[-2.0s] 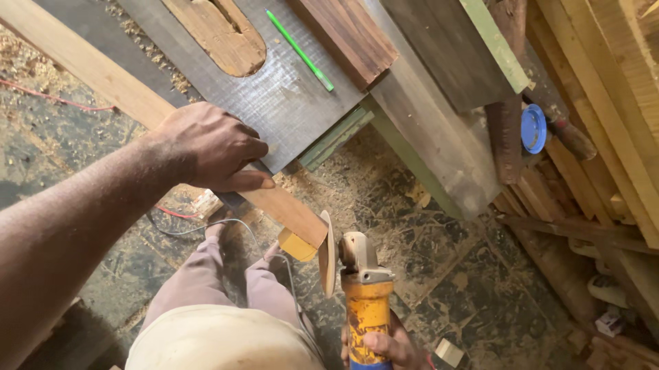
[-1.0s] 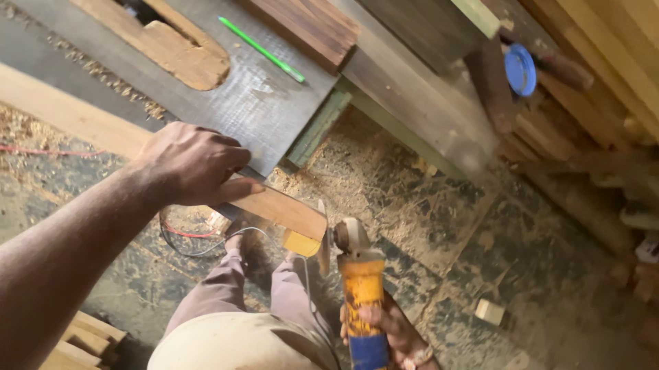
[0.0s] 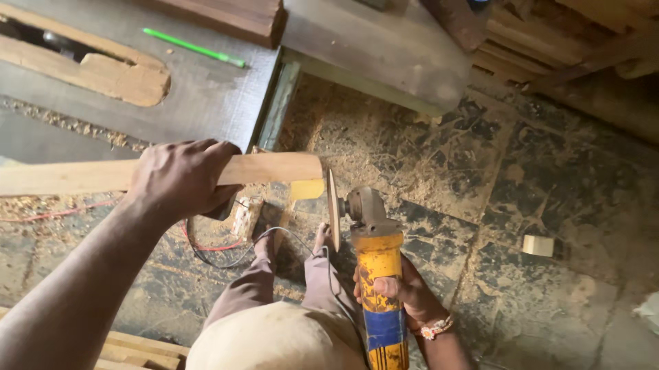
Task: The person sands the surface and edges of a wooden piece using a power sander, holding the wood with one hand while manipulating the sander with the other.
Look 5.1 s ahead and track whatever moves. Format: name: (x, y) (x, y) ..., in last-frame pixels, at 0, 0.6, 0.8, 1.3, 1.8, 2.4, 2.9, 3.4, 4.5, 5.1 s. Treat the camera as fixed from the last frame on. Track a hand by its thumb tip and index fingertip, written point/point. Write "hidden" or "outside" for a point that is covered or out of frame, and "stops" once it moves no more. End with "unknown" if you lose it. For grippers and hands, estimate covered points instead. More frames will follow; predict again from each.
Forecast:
long wooden plank with yellow end block: (108, 176) (97, 176) (96, 174) (87, 143) (95, 141) (93, 141) (92, 141) (87, 141) (95, 145) (91, 138)
yellow angle grinder with sanding disc: (379, 264) (351, 274) (342, 274) (387, 284) (378, 256) (358, 269) (350, 274) (350, 274) (346, 257) (341, 275)
left hand: (237, 188)/(228, 157) (238, 187)/(224, 160) (238, 184)/(224, 155) (233, 170)/(238, 128) (242, 135)/(233, 141) (236, 135)/(227, 139) (237, 133)/(225, 139) (238, 132)/(229, 137) (223, 128)/(214, 136) (223, 128)/(214, 137)
right hand: (380, 285)/(364, 262) (344, 292)/(337, 269) (335, 294)/(330, 270) (377, 303)/(372, 272) (362, 274)/(374, 237) (342, 285)/(351, 250) (337, 292)/(337, 259) (344, 288)/(337, 263) (335, 282)/(330, 249) (331, 297)/(326, 259)

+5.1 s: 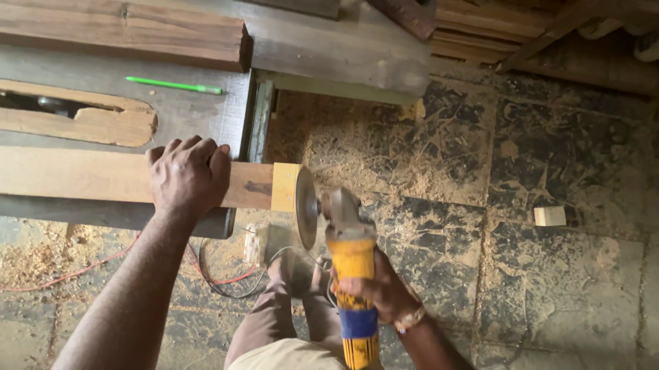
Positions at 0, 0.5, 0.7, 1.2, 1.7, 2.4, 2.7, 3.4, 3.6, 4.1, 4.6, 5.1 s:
yellow angle grinder with sanding disc: (353, 264) (353, 290) (350, 267) (352, 263) (354, 265) (362, 278) (356, 280) (365, 272) (366, 267) (360, 259) (357, 248) (358, 258)
right hand: (347, 285)/(337, 253) (342, 307)/(339, 270) (338, 289)/(336, 255) (338, 287)/(337, 255) (339, 290)/(338, 259) (351, 297)/(357, 263) (344, 293)/(346, 265) (352, 289)/(354, 257) (354, 283)/(358, 252) (347, 275)/(352, 244) (344, 265)/(346, 239) (346, 273)/(348, 246)

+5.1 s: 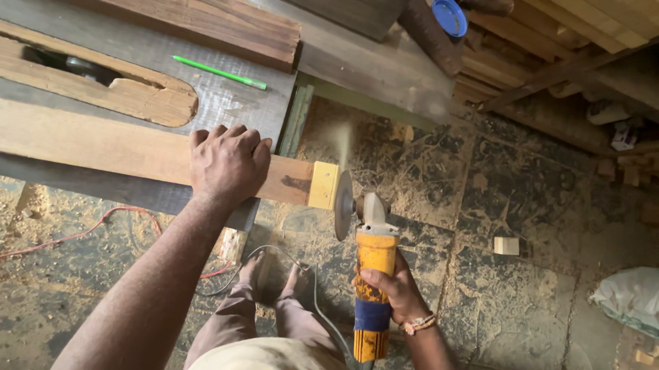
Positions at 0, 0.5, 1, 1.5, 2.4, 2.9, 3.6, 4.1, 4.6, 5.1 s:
long wooden plank with yellow end block: (141, 152) (142, 153) (142, 152) (135, 138) (149, 122) (152, 123) (152, 124) (164, 126) stops
yellow angle grinder with sanding disc: (375, 260) (375, 278) (379, 264) (388, 277) (380, 266) (395, 251) (365, 264) (358, 267) (351, 268) (369, 258)
left hand: (266, 141)/(255, 148) (264, 139)/(254, 145) (266, 138)/(257, 145) (271, 206)/(283, 146) (285, 201)/(270, 172) (287, 202)/(268, 170) (282, 200)/(267, 168) (290, 203)/(272, 174) stops
right hand: (366, 273)/(363, 248) (365, 292)/(364, 266) (370, 281)/(368, 256) (384, 295)/(373, 271) (381, 274)/(360, 264) (399, 259)/(376, 249) (365, 274)/(349, 261) (354, 275)/(343, 261) (346, 275)/(335, 262) (367, 266)/(352, 251)

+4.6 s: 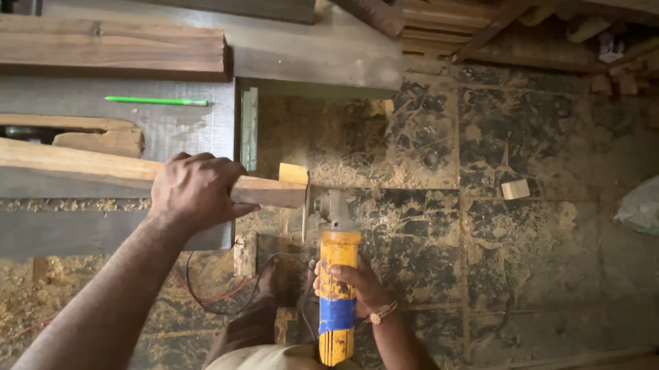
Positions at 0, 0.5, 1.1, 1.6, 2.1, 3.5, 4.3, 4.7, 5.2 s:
long wooden plank with yellow end block: (111, 169) (110, 167) (96, 168) (92, 167) (93, 171) (93, 175) (78, 184) stops
yellow angle grinder with sanding disc: (339, 261) (353, 247) (364, 241) (362, 237) (356, 245) (344, 244) (357, 232) (362, 222) (366, 221)
left hand: (257, 211)/(235, 180) (256, 211)/(234, 184) (246, 217)/(228, 186) (246, 217)/(228, 185) (247, 219)/(229, 189) (248, 204)/(231, 182) (233, 214)/(225, 188) stops
right hand: (333, 270)/(323, 259) (351, 256)/(338, 245) (366, 252)/(348, 241) (364, 245)/(347, 240) (357, 253)/(341, 247) (341, 252)/(330, 241) (359, 243)/(343, 240) (365, 232)/(350, 233) (369, 231)/(354, 230)

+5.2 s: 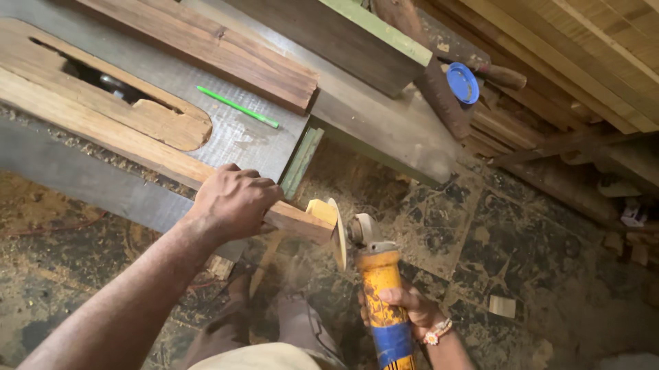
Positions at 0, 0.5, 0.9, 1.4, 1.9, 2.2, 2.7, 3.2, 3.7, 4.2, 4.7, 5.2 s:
long wooden plank with yellow end block: (149, 152) (153, 155) (155, 155) (167, 154) (159, 155) (153, 158) (154, 156) (161, 156) (157, 162) (159, 164) (160, 165) (155, 170)
yellow angle grinder with sanding disc: (383, 282) (368, 297) (358, 300) (369, 297) (384, 291) (379, 287) (385, 281) (373, 295) (369, 287) (377, 282) (376, 282) (390, 260)
left hand: (267, 228)/(271, 201) (272, 229)/(273, 201) (276, 227)/(268, 200) (275, 225)/(269, 197) (274, 227)/(272, 200) (274, 230)/(270, 202) (273, 227)/(271, 200) (276, 226)/(275, 200) (281, 222)/(272, 196) (282, 223)/(272, 198) (279, 219)/(271, 196) (274, 227)/(269, 195)
right hand: (386, 294)/(366, 283) (368, 311)/(349, 300) (359, 311)/(342, 294) (370, 307)/(352, 289) (388, 304)/(367, 290) (381, 297)/(361, 285) (390, 292)/(369, 283) (376, 307)/(356, 290) (368, 299)/(352, 286) (380, 296)/(361, 279) (378, 295)/(359, 285) (395, 269)/(376, 260)

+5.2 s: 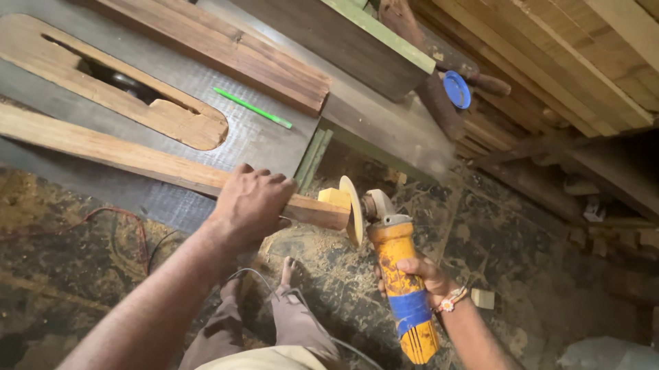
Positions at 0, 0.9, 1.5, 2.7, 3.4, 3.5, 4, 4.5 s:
long wooden plank with yellow end block: (170, 169) (165, 191) (159, 217) (165, 238) stops
yellow angle grinder with sanding disc: (396, 256) (385, 278) (380, 278) (379, 276) (388, 272) (385, 269) (382, 276) (371, 277)
left hand: (288, 226)/(283, 194) (292, 224)/(273, 199) (290, 221)/(273, 200) (281, 221)/(275, 203) (279, 221)/(276, 203) (279, 221)/(276, 203) (279, 220)/(275, 201) (278, 216)/(275, 200)
right hand: (403, 265)/(381, 257) (389, 290)/(367, 276) (385, 286)/(363, 277) (380, 286)/(364, 277) (393, 282)/(372, 273) (390, 281)/(370, 273) (386, 284)/(366, 277) (373, 289)/(354, 278)

